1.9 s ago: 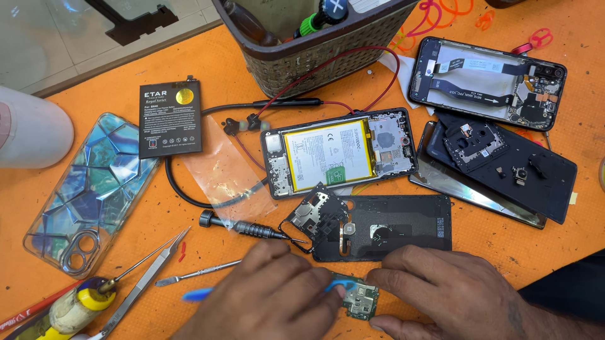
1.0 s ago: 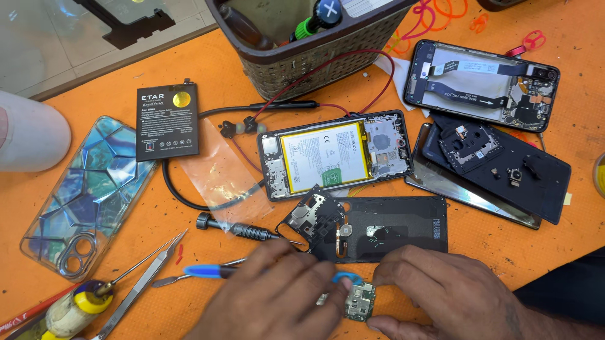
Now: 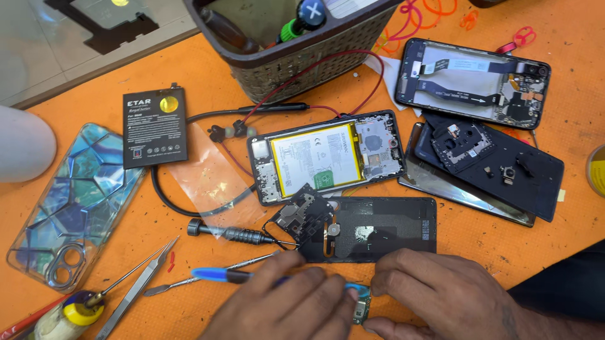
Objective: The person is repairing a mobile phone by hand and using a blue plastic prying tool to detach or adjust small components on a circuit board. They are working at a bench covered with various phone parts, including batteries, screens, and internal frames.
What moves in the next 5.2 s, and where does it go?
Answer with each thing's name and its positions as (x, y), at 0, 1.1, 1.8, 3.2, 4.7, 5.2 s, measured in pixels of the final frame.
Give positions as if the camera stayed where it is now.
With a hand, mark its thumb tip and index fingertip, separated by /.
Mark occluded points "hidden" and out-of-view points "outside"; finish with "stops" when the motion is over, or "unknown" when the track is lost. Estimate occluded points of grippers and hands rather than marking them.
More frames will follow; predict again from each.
blue plastic brush-like tool: (236, 277) (201, 269) (243, 272) (247, 269) (192, 292) (176, 290)
small green circuit board: (359, 306) (344, 302) (357, 299) (359, 301) (344, 300) (344, 301)
left hand: (335, 307)/(342, 295) (304, 306)/(306, 296) (340, 320)/(343, 313) (349, 320)/(345, 314) (314, 328)/(317, 322) (296, 333)/(299, 326)
right hand: (376, 328)/(386, 293) (376, 331)/(382, 292) (376, 328)/(378, 281) (377, 332)/(375, 286) (381, 337)/(369, 290) (381, 338)/(370, 291)

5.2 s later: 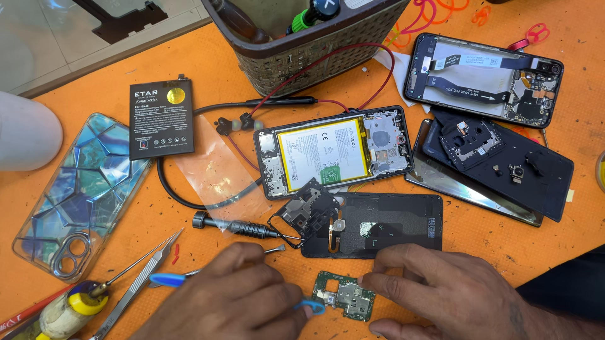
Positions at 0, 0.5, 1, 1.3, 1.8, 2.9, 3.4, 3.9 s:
blue plastic brush-like tool: (180, 280) (177, 293) (183, 296) (213, 268) (229, 273) (245, 270) (242, 272) (234, 284)
small green circuit board: (346, 297) (346, 296) (346, 297) (349, 298) (354, 300) (364, 303) (363, 302) (352, 292)
left hand: (298, 327)/(301, 319) (292, 325)/(298, 306) (297, 316)/(305, 301) (313, 306)/(319, 293) (330, 305)/(341, 290) (341, 316)/(343, 305) (348, 318)/(345, 312) (336, 325)/(341, 320)
right hand: (383, 334)/(372, 287) (381, 333)/(371, 287) (379, 332)/(370, 287) (376, 326)/(372, 284) (379, 325)/(378, 274) (378, 326)/(372, 268) (382, 332)/(373, 282) (380, 332)/(374, 286)

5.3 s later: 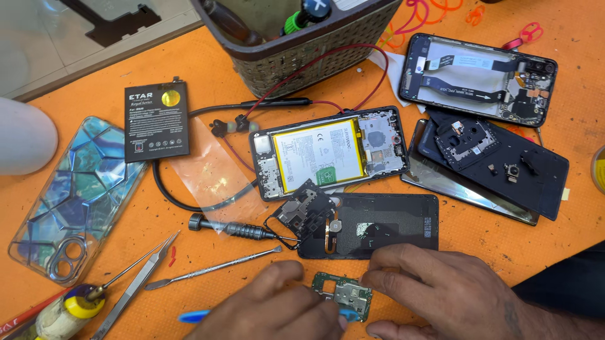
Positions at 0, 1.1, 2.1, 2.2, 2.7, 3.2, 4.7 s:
blue plastic brush-like tool: (202, 316) (170, 293) (206, 274) (234, 283) (238, 295) (172, 300) (216, 282)
left hand: (327, 331)/(329, 318) (287, 312)/(293, 300) (321, 306)/(325, 297) (329, 315)/(334, 306) (337, 323)/(348, 310) (296, 334)/(312, 316) (332, 315)/(333, 300)
right hand: (378, 335)/(374, 285) (375, 331)/(376, 286) (373, 330)/(380, 287) (378, 329)/(380, 286) (373, 332)/(376, 281) stops

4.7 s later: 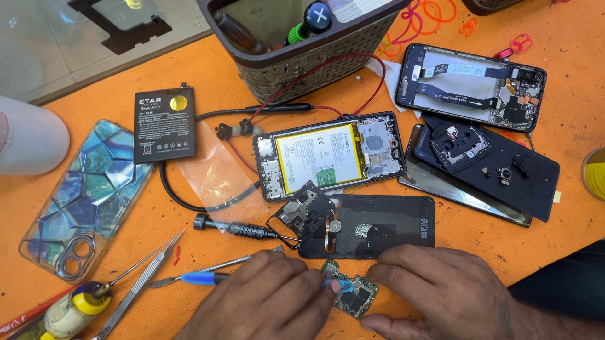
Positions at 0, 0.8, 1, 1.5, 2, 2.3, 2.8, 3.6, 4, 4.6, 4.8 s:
blue plastic brush-like tool: (219, 279) (207, 329) (207, 309) (346, 303) (349, 305) (360, 305) (349, 305) (349, 308) (340, 298) (332, 297) (343, 303)
small green circuit board: (350, 292) (347, 285) stops
left hand: (332, 311)/(333, 296) (350, 317)/(336, 313) (347, 322)/(342, 314) (324, 308)/(317, 290) (344, 314)/(330, 288) (334, 315)/(331, 297) (328, 317)/(334, 295) (325, 318)/(332, 295) (321, 320)/(350, 302) (318, 323)/(342, 305) (328, 314)/(324, 294)
right hand: (371, 326)/(377, 277) (371, 321)/(368, 278) (375, 320)/(366, 279) (394, 292)/(370, 268) (390, 295)/(369, 268) (391, 299)/(367, 270) (390, 301)/(365, 271) (376, 317)/(366, 274) stops

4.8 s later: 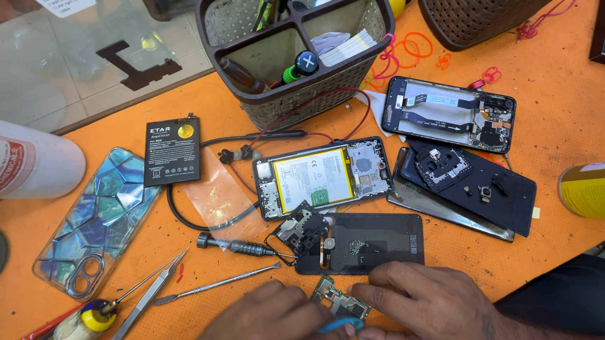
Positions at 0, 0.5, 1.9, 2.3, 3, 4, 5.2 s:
blue plastic brush-like tool: (337, 324) (343, 329) (334, 322) (342, 328) (315, 322) (309, 301) (208, 291)
left hand: (323, 335)/(319, 314) outside/(329, 319) outside/(334, 328) (322, 339)/(318, 321) outside/(324, 334) (302, 335)/(320, 308) (313, 314)/(317, 303)

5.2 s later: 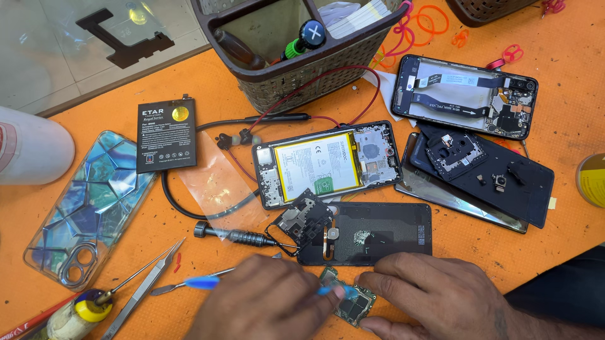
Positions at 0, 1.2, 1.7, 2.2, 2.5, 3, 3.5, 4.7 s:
blue plastic brush-like tool: (212, 282) (199, 296) (208, 288) (226, 282) (230, 283) (215, 281) (192, 297) (202, 292)
left hand: (321, 307)/(326, 296) (308, 318)/(325, 298) (312, 315)/(327, 292) (329, 315)/(339, 300) (336, 313)/(342, 302) (321, 311)/(334, 294) (312, 317)/(320, 304) (323, 339)/(320, 327)

